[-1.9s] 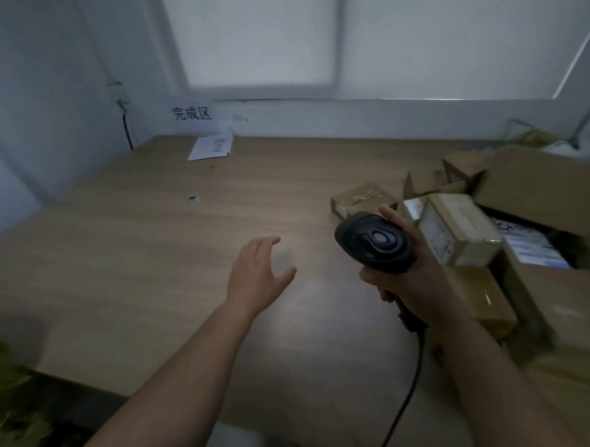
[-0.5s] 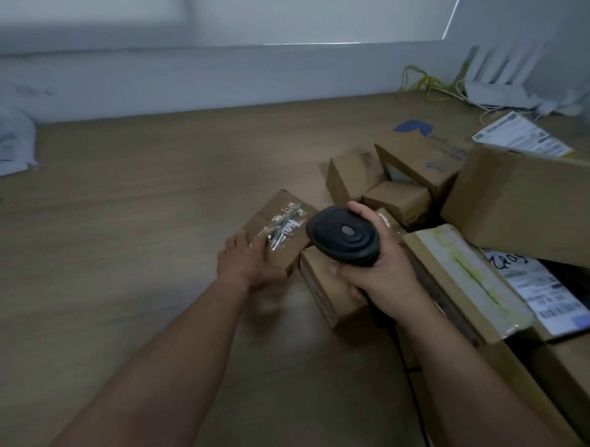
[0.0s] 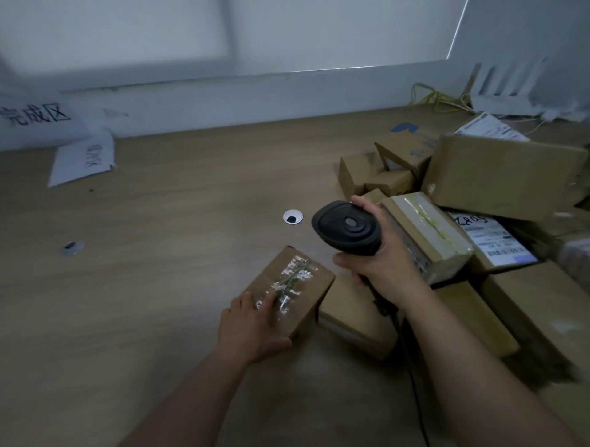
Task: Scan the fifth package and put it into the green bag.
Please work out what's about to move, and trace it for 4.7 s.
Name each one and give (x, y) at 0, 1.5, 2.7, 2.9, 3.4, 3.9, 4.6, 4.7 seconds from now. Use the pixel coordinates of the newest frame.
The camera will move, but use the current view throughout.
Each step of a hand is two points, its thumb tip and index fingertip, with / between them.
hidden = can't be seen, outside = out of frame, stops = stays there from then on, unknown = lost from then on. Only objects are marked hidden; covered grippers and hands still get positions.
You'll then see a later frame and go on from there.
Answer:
black barcode scanner: (351, 234) (332, 273) (370, 334) (380, 347) (402, 424) outside hidden hidden
flat cardboard box with printed lettering: (288, 289) (183, 289) (183, 261) (181, 270) (151, 369) hidden hidden hidden
left hand: (292, 340)/(274, 287) (185, 310)/(148, 259) (196, 275)/(137, 216) (196, 281)/(132, 218) (176, 335)/(95, 268) outside unknown
right hand: (334, 260)/(349, 199) (314, 309)/(322, 232) (352, 383)/(351, 282) (360, 398)/(360, 294) outside/(377, 352) outside unknown

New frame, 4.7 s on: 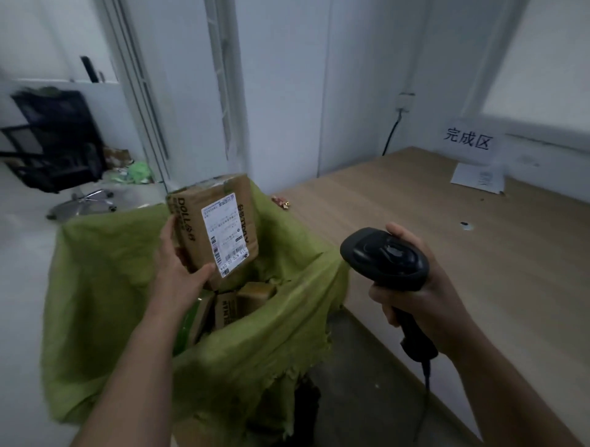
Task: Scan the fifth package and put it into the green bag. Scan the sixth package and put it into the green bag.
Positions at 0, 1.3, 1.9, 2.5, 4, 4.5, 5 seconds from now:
black barcode scanner: (389, 266) outside hidden hidden outside outside outside
left hand: (214, 270)/(171, 214) outside outside outside outside outside outside
right hand: (374, 299)/(386, 230) outside unknown

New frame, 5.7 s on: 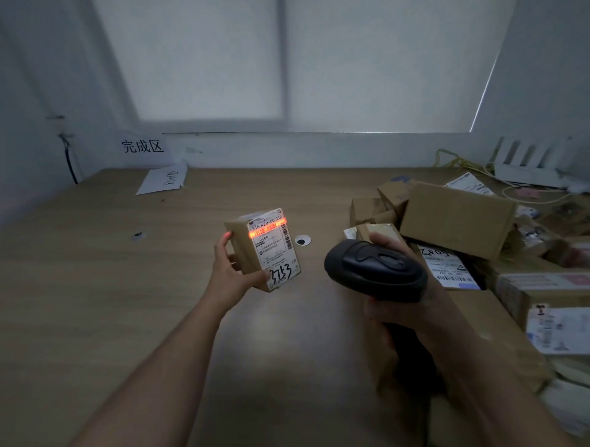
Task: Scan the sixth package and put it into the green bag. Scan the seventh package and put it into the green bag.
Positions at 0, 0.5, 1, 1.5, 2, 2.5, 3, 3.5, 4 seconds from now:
black barcode scanner: (380, 278) (387, 310) (205, 348) outside outside outside (20, 376) (322, 299) (439, 258)
small cardboard box marked 3753: (264, 250) (247, 277) (74, 349) outside hidden hidden hidden hidden hidden
left hand: (268, 277)/(232, 231) (254, 306)/(210, 259) (103, 378)/(15, 340) outside unknown
right hand: (366, 320)/(364, 239) (379, 358)/(365, 264) (198, 400)/(182, 302) outside outside outside (3, 434)/(5, 320) (307, 335)/(314, 257) (410, 285)/(441, 217)

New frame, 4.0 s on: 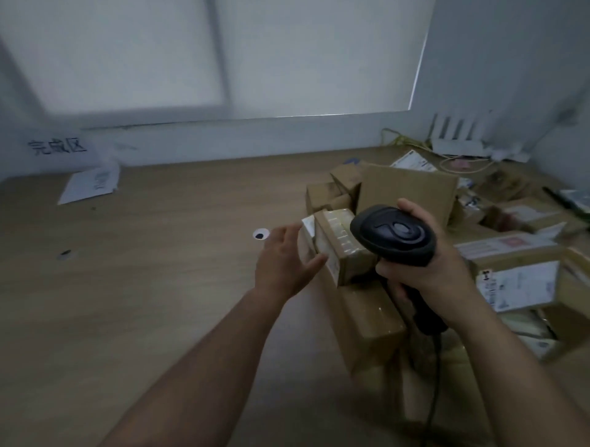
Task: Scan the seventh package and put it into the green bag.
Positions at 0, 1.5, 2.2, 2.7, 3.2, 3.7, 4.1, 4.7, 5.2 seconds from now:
black barcode scanner: (398, 243) (294, 272) (293, 270) (287, 271) (283, 264) (304, 282) (317, 308) (117, 417) outside
cardboard box with yellowish tape: (343, 244) (224, 321) (215, 310) (209, 296) (171, 226) (179, 222) (169, 245) outside hidden
left hand: (324, 253)/(298, 220) (206, 315)/(192, 309) (207, 309)/(195, 288) (209, 304)/(185, 271) (177, 259)/(129, 217) (186, 254)/(134, 209) (178, 278)/(117, 230) outside unknown
right hand: (373, 274)/(397, 202) (281, 301)/(289, 237) (281, 300)/(287, 234) (274, 302)/(281, 235) (270, 301)/(274, 229) (287, 324)/(287, 248) (305, 351)/(300, 268) outside/(85, 363) outside

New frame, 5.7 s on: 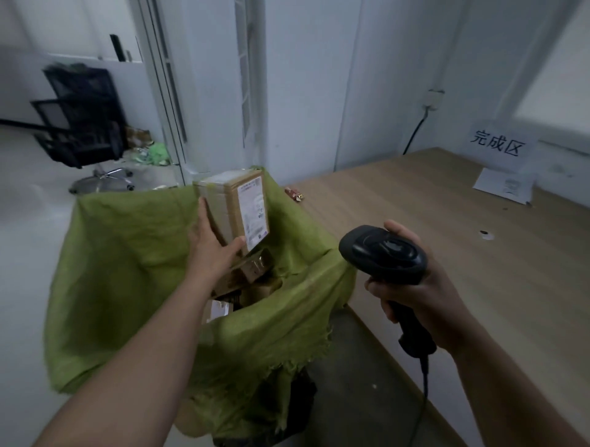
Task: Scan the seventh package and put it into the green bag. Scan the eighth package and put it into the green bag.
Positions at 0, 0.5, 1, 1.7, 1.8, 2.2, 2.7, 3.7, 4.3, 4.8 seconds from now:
black barcode scanner: (388, 262) (456, 287) outside hidden hidden hidden hidden hidden hidden hidden
cardboard box with yellowish tape: (235, 211) (183, 279) stops
left hand: (245, 238)/(197, 194) (299, 239)/(277, 206) (570, 411)/(536, 357) unknown
right hand: (374, 297)/(381, 226) (437, 321)/(446, 248) outside unknown

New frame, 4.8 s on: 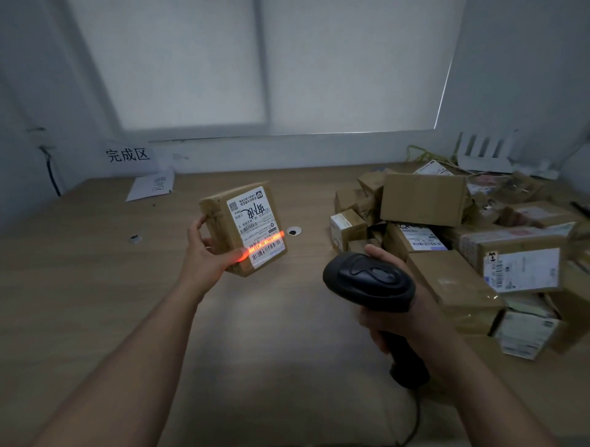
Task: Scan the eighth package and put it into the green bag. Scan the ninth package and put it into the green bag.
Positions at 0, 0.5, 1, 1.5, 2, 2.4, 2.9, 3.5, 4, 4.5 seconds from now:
black barcode scanner: (374, 289) (382, 294) (384, 293) (274, 315) outside outside outside (13, 316) (297, 253) (394, 223)
cardboard box with handwritten characters on its label: (244, 228) (249, 226) (240, 244) (163, 282) outside outside outside outside hidden hidden
left hand: (246, 252)/(209, 214) (252, 252)/(214, 213) (249, 272)/(208, 230) (159, 330)/(93, 287) outside outside outside outside (224, 284)/(202, 259) (321, 245)/(310, 216)
right hand: (358, 323)/(362, 250) (370, 329)/(370, 255) (370, 329)/(373, 253) (264, 360)/(256, 272) outside outside outside outside/(1, 275) (286, 286)/(286, 221) (379, 248)/(393, 191)

